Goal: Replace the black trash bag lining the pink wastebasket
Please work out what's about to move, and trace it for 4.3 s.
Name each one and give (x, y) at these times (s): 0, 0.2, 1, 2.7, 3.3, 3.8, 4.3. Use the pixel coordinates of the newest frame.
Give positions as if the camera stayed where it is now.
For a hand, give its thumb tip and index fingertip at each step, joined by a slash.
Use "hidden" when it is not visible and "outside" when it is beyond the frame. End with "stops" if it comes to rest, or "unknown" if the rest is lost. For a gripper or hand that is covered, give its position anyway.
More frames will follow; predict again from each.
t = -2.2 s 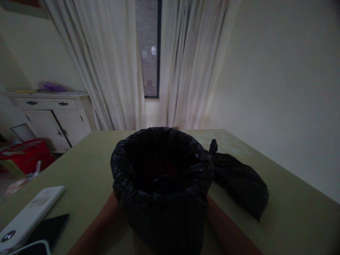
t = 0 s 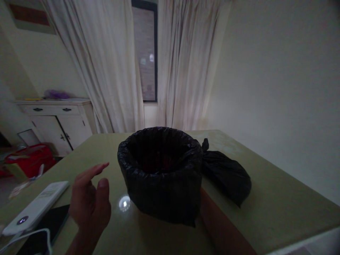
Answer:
empty black trash bag: hidden (167, 175) (171, 158) hidden (81, 162) stops
filled black trash bag: (227, 175) (227, 175) (227, 175) (227, 175) (229, 176) (230, 136) hidden
pink plastic wastebasket: hidden hidden (168, 187) (156, 169) (157, 176) stops
left hand: (107, 177)/(103, 163) (157, 189)/(165, 175) (160, 121)/(154, 129) unknown

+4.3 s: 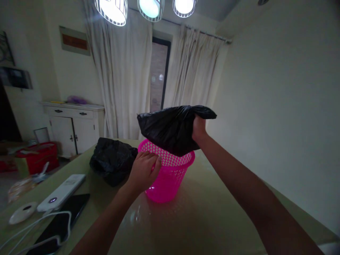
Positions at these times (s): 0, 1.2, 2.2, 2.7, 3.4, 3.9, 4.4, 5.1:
filled black trash bag: hidden (169, 151) (171, 156) (170, 157) (167, 152) (169, 151) (175, 155) (166, 170)
left hand: (160, 158)/(158, 168) (147, 144)/(147, 141) unknown

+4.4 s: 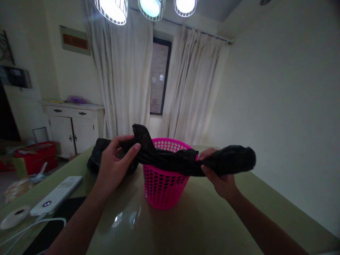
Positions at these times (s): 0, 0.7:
filled black trash bag: (175, 160) (166, 173)
right hand: (202, 164)/(203, 161) (211, 188)/(217, 174)

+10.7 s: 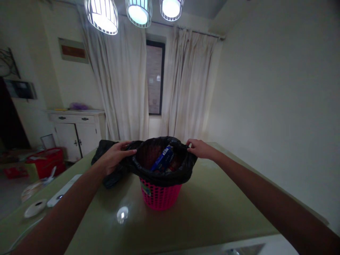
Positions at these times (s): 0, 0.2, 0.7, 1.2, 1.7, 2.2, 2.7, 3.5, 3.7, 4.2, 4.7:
filled black trash bag: (162, 162) (162, 161) (164, 164) (164, 161) (162, 160) (159, 155) (156, 149) (158, 143) (160, 135) (157, 142) (162, 148)
left hand: (140, 149)/(137, 142) (137, 141)/(136, 132) (140, 163)/(147, 159) (145, 144)/(147, 148) (146, 173)/(149, 167) (145, 135)/(148, 147) (145, 140)/(137, 139) (154, 156)/(157, 153) (144, 155)/(143, 137) (134, 132)/(132, 122) (142, 150)/(138, 122)
right hand: (189, 150)/(186, 148) (189, 149)/(186, 148) (187, 149)/(184, 149) (183, 152)/(185, 152) (180, 148)/(183, 151) (181, 145)/(185, 150) (177, 143)/(181, 146) (158, 109)/(160, 110) (182, 95)/(181, 96) (203, 113)/(205, 112) (140, 148)/(143, 151)

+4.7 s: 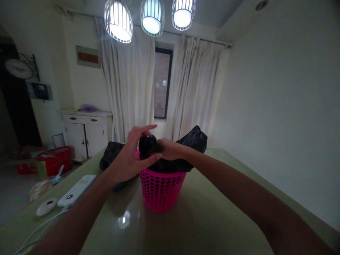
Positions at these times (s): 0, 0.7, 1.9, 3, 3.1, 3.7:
filled black trash bag: (173, 154) (168, 154) (165, 157) stops
left hand: (154, 154)/(151, 126) (159, 139)/(153, 148) (167, 132)/(167, 134) (163, 138)/(166, 137) (163, 144)/(168, 140) (163, 147)/(169, 145)
right hand: (150, 152)/(153, 155) (185, 139)/(188, 130) (159, 147)/(161, 152) (159, 138)/(160, 142) (161, 141)/(162, 138) (165, 153)/(160, 151)

